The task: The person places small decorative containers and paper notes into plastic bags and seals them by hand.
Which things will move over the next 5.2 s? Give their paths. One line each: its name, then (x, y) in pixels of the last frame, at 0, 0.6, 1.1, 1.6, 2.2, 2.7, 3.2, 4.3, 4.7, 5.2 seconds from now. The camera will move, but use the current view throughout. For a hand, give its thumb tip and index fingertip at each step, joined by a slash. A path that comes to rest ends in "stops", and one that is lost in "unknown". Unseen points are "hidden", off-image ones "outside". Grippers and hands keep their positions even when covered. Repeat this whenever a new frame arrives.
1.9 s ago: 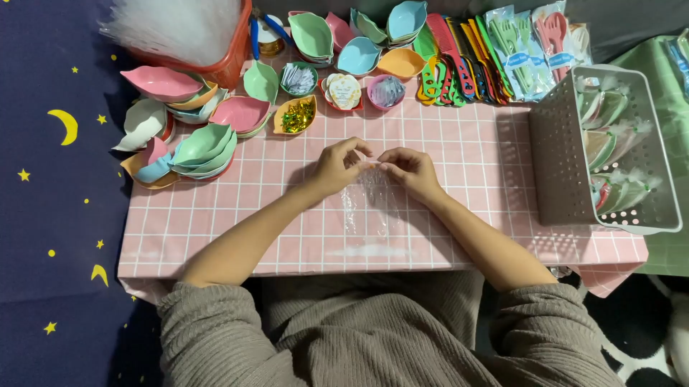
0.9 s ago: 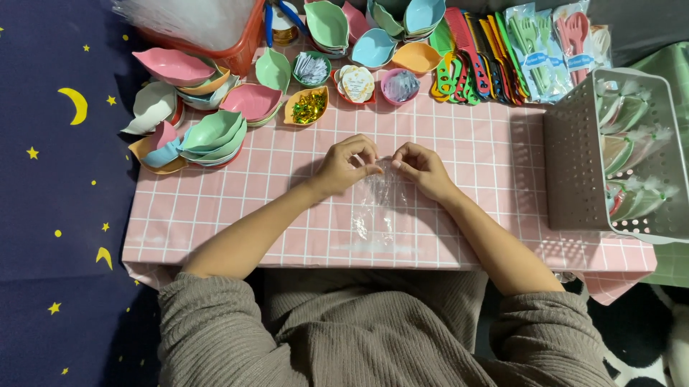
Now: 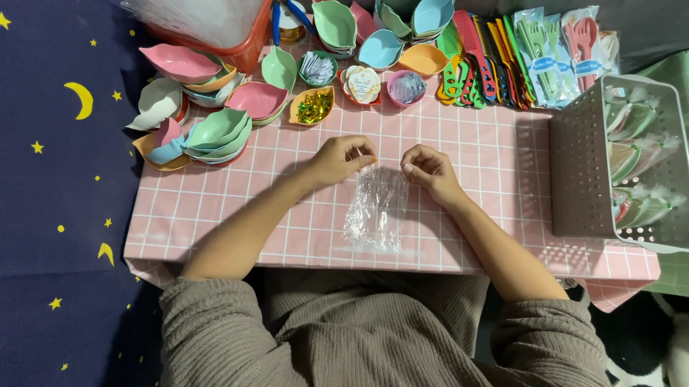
clear plastic bag: (377, 209) (374, 204) (375, 204) (375, 205) (378, 209) (378, 209) (380, 210) (387, 210) (386, 208) (400, 201)
pink leaf-shaped dish: (257, 99) (260, 95) (301, 98) (350, 140) (374, 138) (373, 144) (371, 143) (369, 149) (369, 147) (384, 162)
left hand: (376, 158)/(376, 155) (279, 104)/(274, 107) (307, 100)/(305, 107) (370, 151)/(357, 138) (363, 151)/(367, 126) (365, 153)/(367, 123) (368, 157)/(362, 115) (356, 147)/(365, 130) (364, 147)/(360, 135) (372, 148)/(380, 146)
right hand: (402, 166)/(403, 166) (400, 164)/(400, 161) (400, 164)/(401, 167) (399, 167)/(399, 165) (394, 172)/(395, 171) (392, 174)/(393, 172) (393, 178)/(393, 176) (391, 174)/(391, 173) (390, 174)/(391, 173) (400, 163)/(401, 161)

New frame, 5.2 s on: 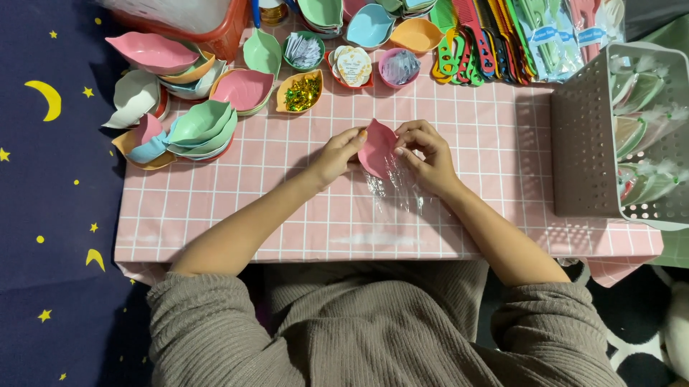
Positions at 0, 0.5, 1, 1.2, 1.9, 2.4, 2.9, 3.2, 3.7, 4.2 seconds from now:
clear plastic bag: (396, 188) (389, 188) (382, 183) (383, 182) (351, 172) (337, 159) stops
pink leaf-shaped dish: (378, 148) (383, 147) (384, 144) (384, 144) (349, 134) (332, 124) (332, 123) (331, 122) (332, 123) (331, 127)
heart-shaped paper note: (353, 65) (353, 65) (353, 65) (353, 65) (353, 65) (353, 65) (348, 60) (348, 59) (354, 46) (327, 109)
left hand: (364, 134)/(373, 131) (369, 137)/(376, 132) (374, 139)/(377, 125) (374, 141)/(378, 127) (337, 125)/(341, 112) (315, 119)/(318, 103) stops
right hand: (394, 149)/(396, 147) (398, 144)/(398, 141) (402, 141)/(398, 118) (401, 141)/(397, 124) (399, 120)/(397, 120) (353, 70)/(352, 45) (366, 59)/(363, 58) (357, 50)/(353, 47) (369, 43)/(355, 36) (332, 91)/(326, 94)

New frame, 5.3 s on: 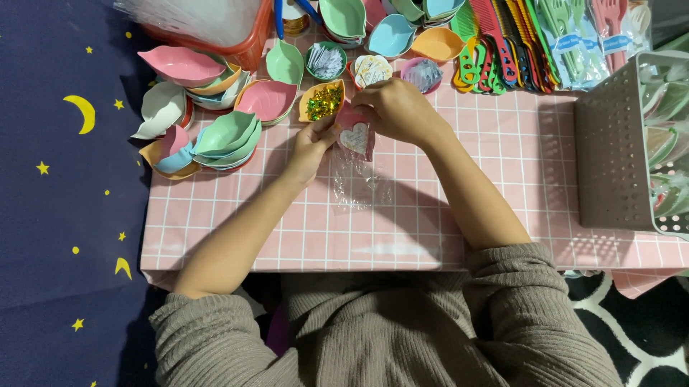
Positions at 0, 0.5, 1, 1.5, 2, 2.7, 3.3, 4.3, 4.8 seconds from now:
clear plastic bag: (360, 172) (358, 173) (359, 172) (359, 171) (355, 173) (343, 174) (343, 175) (337, 178) (347, 167)
pink leaf-shaped dish: (355, 133) (358, 138) (359, 141) (357, 151) (355, 161) (345, 167) (343, 172) (340, 184) (349, 169)
heart-shaped paper note: (354, 137) (358, 145) (358, 148) (357, 156) (354, 166) (343, 170) (340, 177) (338, 188) (347, 171)
left hand: (340, 124)/(341, 112) (339, 128)/(342, 115) (343, 129)/(347, 118) (341, 130)/(339, 131) (345, 130)/(338, 132) (334, 125)/(326, 130) (331, 125)/(325, 129) (331, 126)/(324, 130) (337, 124)/(343, 114)
right hand: (359, 111)/(354, 111) (369, 143)/(351, 93) (375, 152)/(354, 102) (370, 143)/(356, 116) (362, 141)/(351, 126) (351, 145)/(348, 131) (348, 141)/(349, 137) (345, 155)/(345, 153) (356, 135)/(357, 139)

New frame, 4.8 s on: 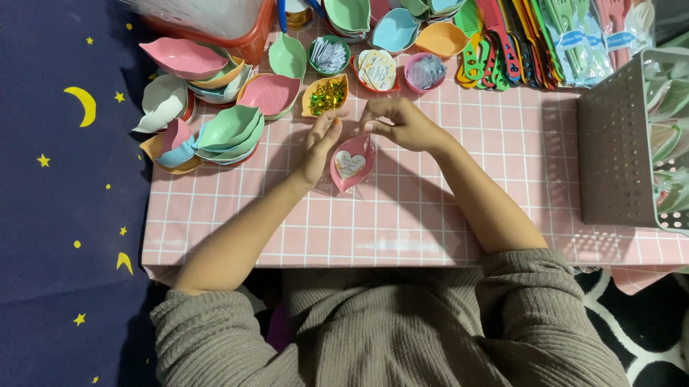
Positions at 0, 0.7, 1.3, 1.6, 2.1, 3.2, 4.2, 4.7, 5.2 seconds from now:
clear plastic bag: (350, 161) (348, 151) (348, 146) (346, 151) (346, 153) (347, 163) stops
pink leaf-shaped dish: (352, 163) (348, 154) (349, 149) (346, 155) (346, 158) (348, 168) stops
left hand: (340, 117)/(346, 108) (340, 122)/(347, 117) (339, 117)/(339, 108) (347, 123)/(343, 118) (347, 125)/(347, 120) (339, 120)/(336, 118) (343, 127)/(341, 123) (342, 124)/(342, 121) (345, 124)/(347, 116)
right hand: (359, 129)/(360, 133) (371, 100)/(373, 80) (354, 113)/(350, 116) (355, 115)/(348, 122) (352, 123)/(348, 130) (343, 135)/(344, 139) (346, 132)/(346, 136) (347, 128)/(350, 136) (351, 128)/(353, 136)

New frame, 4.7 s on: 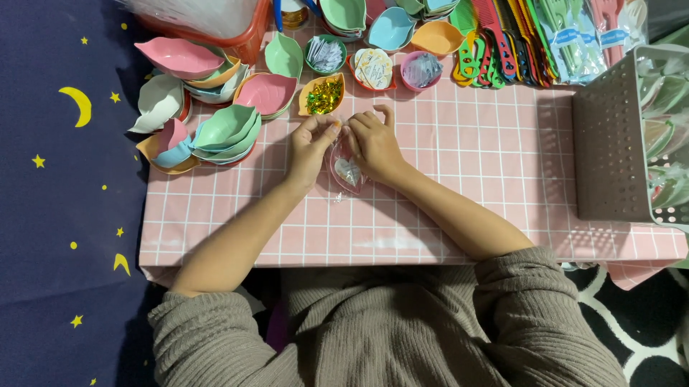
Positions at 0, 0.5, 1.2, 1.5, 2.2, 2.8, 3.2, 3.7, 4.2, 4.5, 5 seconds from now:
clear plastic bag: (344, 164) (346, 161) (343, 164) (345, 162) (347, 166) (350, 170) (349, 173) (352, 173) (403, 168) (411, 166) (412, 168)
pink leaf-shaped dish: (346, 167) (347, 165) (343, 169) (344, 166) (347, 171) (350, 173) (349, 175) (352, 176) (403, 170) (410, 168) (410, 170)
heart-shaped paper note: (347, 171) (348, 169) (343, 171) (345, 169) (346, 174) (350, 176) (349, 178) (351, 180) (401, 175) (409, 173) (409, 176)
left hand: (340, 123)/(340, 120) (344, 122)/(345, 114) (341, 129)/(342, 124) (337, 123)/(339, 120) (343, 127)/(341, 124) (343, 128)/(342, 123) (346, 130)/(343, 123) (339, 122)/(338, 117) (307, 96)/(314, 92) (312, 84)/(319, 85) (320, 93)/(327, 86)
right hand: (345, 127)/(348, 135) (349, 127)/(351, 135) (344, 132)/(351, 137) (345, 129)/(349, 133) (346, 134)/(353, 141) (342, 140)/(350, 140) (341, 141)/(347, 143) (349, 143)/(350, 143) (406, 134)/(406, 145) (415, 131)/(413, 142) (410, 134)/(414, 147)

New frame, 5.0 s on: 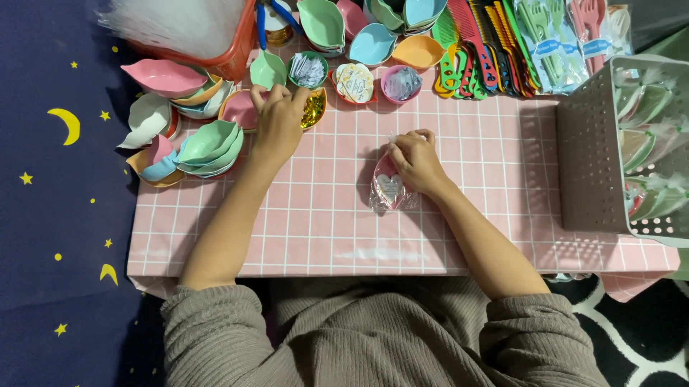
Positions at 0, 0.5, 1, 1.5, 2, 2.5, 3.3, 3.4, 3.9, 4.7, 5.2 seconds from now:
clear plastic bag: (392, 180) (392, 179) (392, 180) (393, 181) (394, 180) (395, 180) (378, 186) (375, 189) (374, 186) (377, 183) (379, 180)
pink leaf-shaped dish: (390, 182) (390, 181) (390, 182) (391, 182) (391, 181) (391, 181) (379, 190) (376, 193) (374, 190) (376, 187) (378, 182)
heart-shaped paper note: (389, 187) (390, 187) (390, 187) (391, 186) (391, 187) (392, 187) (378, 194) (376, 197) (374, 192) (376, 190) (376, 185)
gold twist tie: hidden hidden hidden hidden hidden hidden (361, 151) (366, 152) (370, 154) (375, 154) (378, 151)
left hand: (300, 107)/(306, 101) (301, 107)/(307, 102) (290, 105)/(296, 95) (295, 105)/(298, 114) (306, 106)/(308, 111) (305, 104)/(304, 106) (357, 151)/(365, 147) (361, 154)/(368, 149) (365, 155)/(371, 152) (361, 149)/(375, 150) (354, 144)/(362, 142)
right hand: (389, 146)/(394, 158) (388, 146)/(393, 158) (387, 146)/(393, 159) (388, 146)/(392, 158) (388, 147)/(393, 159) (388, 147)/(394, 158) (375, 155)/(368, 156) (370, 160)/(365, 159) (375, 155)/(373, 160) (379, 153)/(375, 156) (379, 148)/(380, 149)

